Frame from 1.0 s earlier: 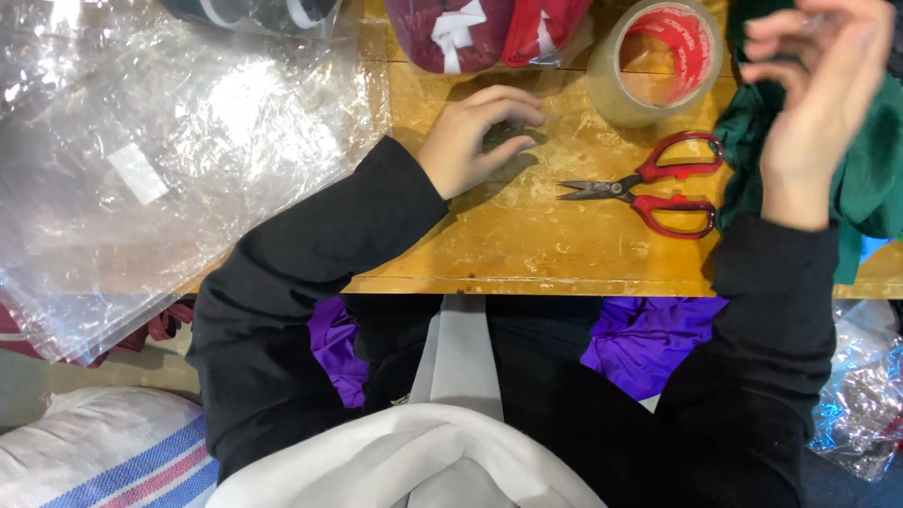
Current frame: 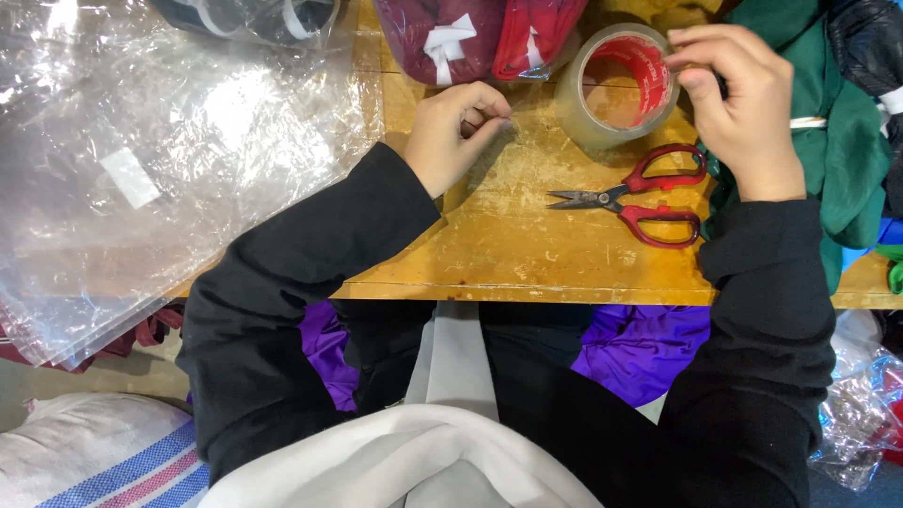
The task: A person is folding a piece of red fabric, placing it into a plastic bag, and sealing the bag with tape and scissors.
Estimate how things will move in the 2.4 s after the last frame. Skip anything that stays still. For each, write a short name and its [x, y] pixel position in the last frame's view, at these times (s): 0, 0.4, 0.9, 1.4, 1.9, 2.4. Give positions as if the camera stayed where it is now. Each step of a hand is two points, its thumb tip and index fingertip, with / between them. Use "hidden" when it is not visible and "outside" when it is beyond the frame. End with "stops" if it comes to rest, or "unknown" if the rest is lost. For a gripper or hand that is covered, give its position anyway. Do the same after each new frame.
roll of clear tape with red core: [619, 87] [603, 111] [602, 112] [602, 113] [605, 118] [608, 103]
left hand: [507, 122]/[506, 118] [484, 113]/[489, 112] [487, 115]/[490, 113] [487, 112]/[490, 110] [489, 115]/[491, 113] [499, 146]/[484, 151]
right hand: [685, 64]/[673, 68] [668, 95]/[658, 101] [660, 104]/[645, 111] [654, 123]/[643, 124] [669, 127]/[640, 122] [625, 164]/[646, 88]

